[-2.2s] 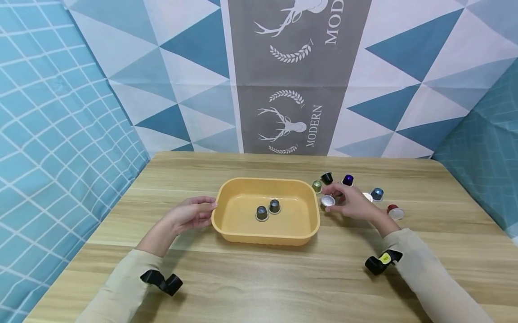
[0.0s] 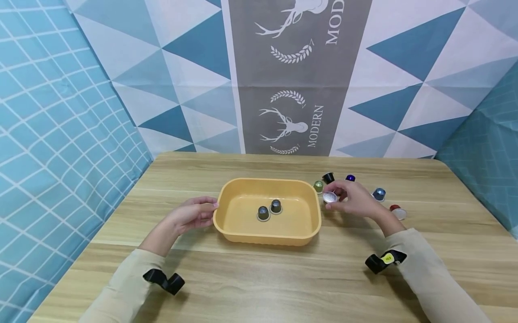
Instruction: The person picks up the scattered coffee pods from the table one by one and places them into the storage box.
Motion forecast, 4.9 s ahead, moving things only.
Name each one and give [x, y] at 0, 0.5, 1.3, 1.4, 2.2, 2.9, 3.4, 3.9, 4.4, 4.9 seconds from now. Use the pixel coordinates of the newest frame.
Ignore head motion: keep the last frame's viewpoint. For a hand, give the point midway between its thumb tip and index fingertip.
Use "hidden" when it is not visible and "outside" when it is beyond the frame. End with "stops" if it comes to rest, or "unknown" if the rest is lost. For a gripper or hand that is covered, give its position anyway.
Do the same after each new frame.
coffee pod with silver lid: [329, 198] [330, 195] [326, 193] [325, 192] [315, 192] [299, 188] [284, 185] [274, 187] [267, 193] [266, 200]
right hand: [322, 201] [322, 198] [319, 196] [317, 196] [308, 196] [293, 193] [278, 191] [267, 191] [261, 195] [261, 204]

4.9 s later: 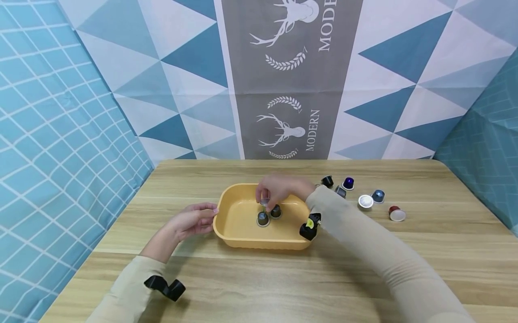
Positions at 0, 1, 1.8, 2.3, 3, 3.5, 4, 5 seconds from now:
right hand: [260, 208] [262, 207] [281, 199] [294, 198] [321, 199] [337, 199] [351, 199] [358, 203]

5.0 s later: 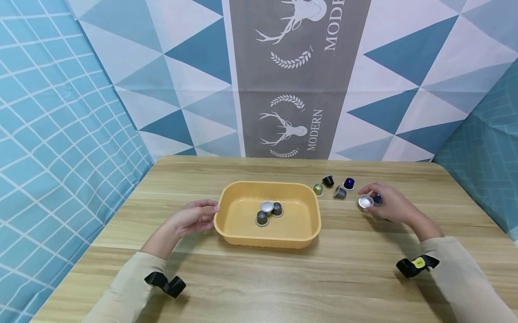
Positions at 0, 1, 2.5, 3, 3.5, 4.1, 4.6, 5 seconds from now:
dark coffee pod with silver lid: [365, 203] [363, 204] [345, 204] [337, 199] [325, 193] [315, 189] [297, 188] [287, 187]
right hand: [360, 203] [358, 206] [343, 203] [334, 197] [322, 191] [311, 187] [294, 186] [281, 185]

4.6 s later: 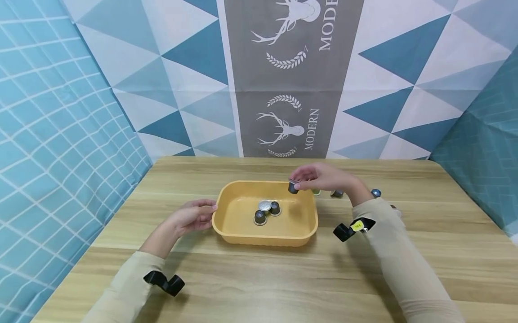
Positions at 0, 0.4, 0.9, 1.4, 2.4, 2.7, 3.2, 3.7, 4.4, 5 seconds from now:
dark coffee pod with silver lid: [293, 187] [283, 186] [268, 186] [257, 193] [250, 205] [250, 208] stops
right hand: [290, 185] [277, 184] [262, 186] [251, 192] [243, 207] [244, 210] [245, 208] [253, 201] [271, 195] [288, 197]

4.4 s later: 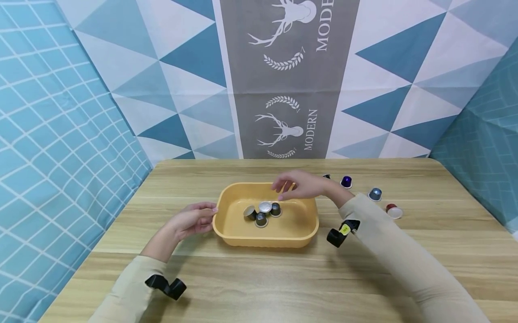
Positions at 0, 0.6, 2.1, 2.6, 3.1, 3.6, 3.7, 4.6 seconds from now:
right hand: [271, 196] [287, 198] [345, 196] [362, 197] [379, 202] [389, 204] [388, 206] [384, 211]

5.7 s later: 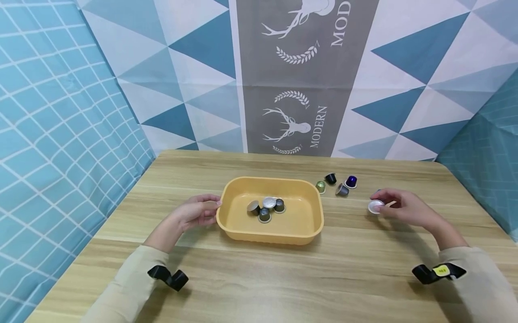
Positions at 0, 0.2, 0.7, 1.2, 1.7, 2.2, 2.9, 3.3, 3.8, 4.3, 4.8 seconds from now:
red coffee pod with white lid: [376, 206] [373, 204] [368, 198] [357, 194] [344, 191] [331, 188] [308, 185] [292, 185] [278, 188] [267, 191] [260, 197]
right hand: [373, 205] [370, 203] [363, 198] [352, 193] [337, 191] [324, 189] [300, 185] [284, 186] [271, 189] [260, 192] [252, 196]

